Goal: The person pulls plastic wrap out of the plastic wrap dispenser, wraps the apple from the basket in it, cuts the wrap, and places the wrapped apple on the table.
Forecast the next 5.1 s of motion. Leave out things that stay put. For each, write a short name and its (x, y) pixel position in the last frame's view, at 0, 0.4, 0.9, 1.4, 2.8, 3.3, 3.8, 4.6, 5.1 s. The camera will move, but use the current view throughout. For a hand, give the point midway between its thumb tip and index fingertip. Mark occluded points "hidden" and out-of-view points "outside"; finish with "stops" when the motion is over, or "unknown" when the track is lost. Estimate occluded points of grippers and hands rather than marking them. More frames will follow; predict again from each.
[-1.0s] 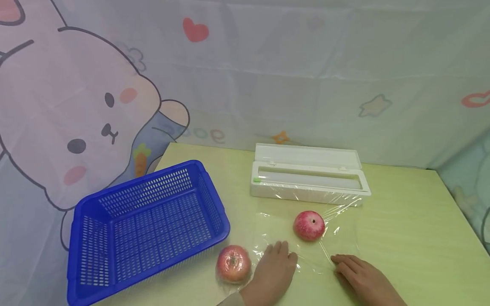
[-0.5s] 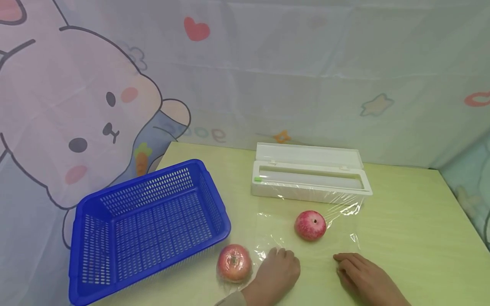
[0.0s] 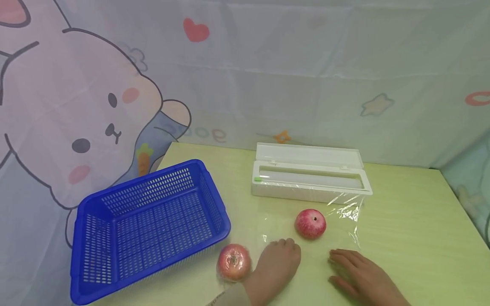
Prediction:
clear plastic wrap sheet: (309, 228) (310, 222) (311, 216) (312, 213) stops
left hand: (292, 247) (294, 235) (296, 223) (296, 213) (315, 213) (310, 210) (308, 209) (307, 204) (304, 249)
right hand: (328, 258) (328, 250) (336, 233) (336, 222) (338, 219) (338, 214) (332, 208) (317, 217) (317, 218)

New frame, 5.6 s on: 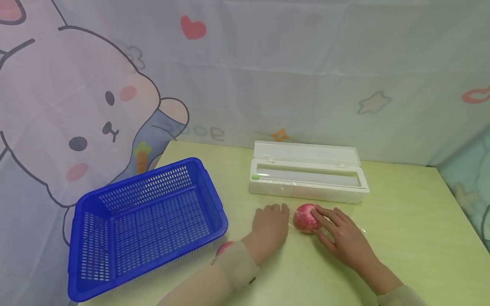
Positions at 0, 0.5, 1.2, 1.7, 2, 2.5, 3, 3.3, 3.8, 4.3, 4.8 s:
pinkish-red apple: (307, 218) (309, 216) (314, 211) (313, 209) (313, 209) (312, 207) (314, 203) (316, 201) (318, 199) (319, 193) (321, 189)
clear plastic wrap sheet: (309, 211) (309, 209) (313, 207) (313, 206) (314, 205) (313, 204) (315, 201) (317, 199) (319, 196) (320, 192) (322, 190)
left hand: (289, 212) (308, 222) (314, 208) (308, 200) (308, 198) (309, 201) (315, 197) (317, 197) (318, 193) (318, 186) (322, 185)
right hand: (315, 216) (315, 214) (321, 208) (317, 207) (317, 206) (314, 202) (317, 199) (320, 197) (323, 193) (324, 186) (326, 179)

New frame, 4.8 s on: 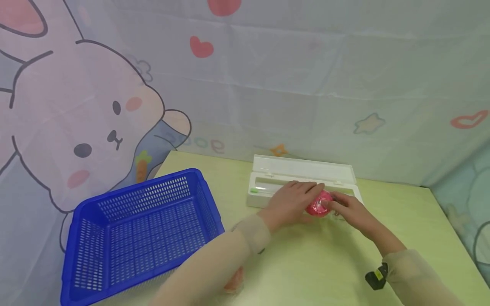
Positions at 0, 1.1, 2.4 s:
pinkish-red apple: (318, 203) (319, 195) (327, 156)
clear plastic wrap sheet: (320, 204) (320, 196) (323, 167)
left hand: (319, 199) (320, 193) (326, 158)
right hand: (324, 193) (324, 192) (333, 157)

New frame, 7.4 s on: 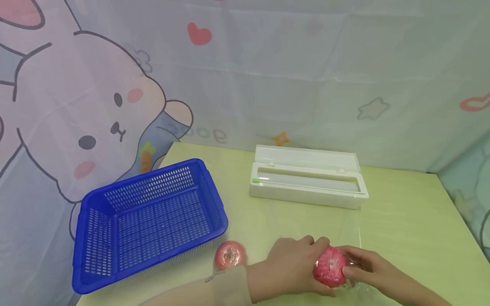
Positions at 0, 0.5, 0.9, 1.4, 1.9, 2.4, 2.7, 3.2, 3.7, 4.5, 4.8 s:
pinkish-red apple: hidden (323, 266) (315, 267) (312, 266) (311, 267) (309, 266) (308, 266) (311, 267) (312, 265) (312, 259) (310, 254)

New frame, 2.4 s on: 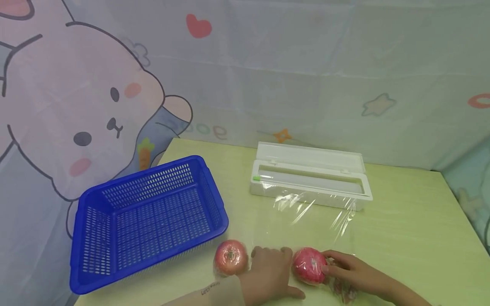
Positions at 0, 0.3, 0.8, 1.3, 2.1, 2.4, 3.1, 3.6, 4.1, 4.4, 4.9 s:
pinkish-red apple: (310, 265) (310, 266) (312, 266) (313, 264) (314, 258) (311, 253) (313, 247) (312, 240) (311, 232) (310, 228) (311, 221)
clear plastic wrap sheet: (308, 233) (308, 233) (309, 233) (310, 232) (310, 227) (311, 224) (311, 221) (311, 219) (312, 216) stops
left hand: (296, 269) (294, 264) (314, 259) (315, 258) (318, 250) (313, 241) (314, 240) (314, 234) (312, 227) (311, 220) (315, 216)
right hand: (320, 254) (320, 254) (321, 252) (331, 256) (327, 247) (316, 250) (314, 241) (317, 232) (316, 227) (316, 222) (313, 211)

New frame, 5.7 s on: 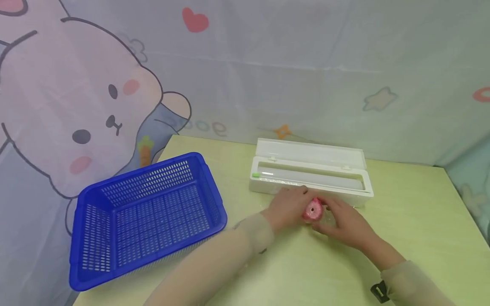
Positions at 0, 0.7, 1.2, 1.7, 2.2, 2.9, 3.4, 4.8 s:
pinkish-red apple: (312, 211) (311, 208) (316, 207) (317, 208) (316, 208) (316, 208) (316, 208) (318, 197)
clear plastic wrap sheet: (314, 208) (311, 206) (316, 206) (317, 207) (319, 207) (319, 207) (319, 207) (318, 196)
right hand: (314, 205) (312, 204) (316, 204) (319, 204) (329, 204) (339, 211) (354, 217) (323, 194)

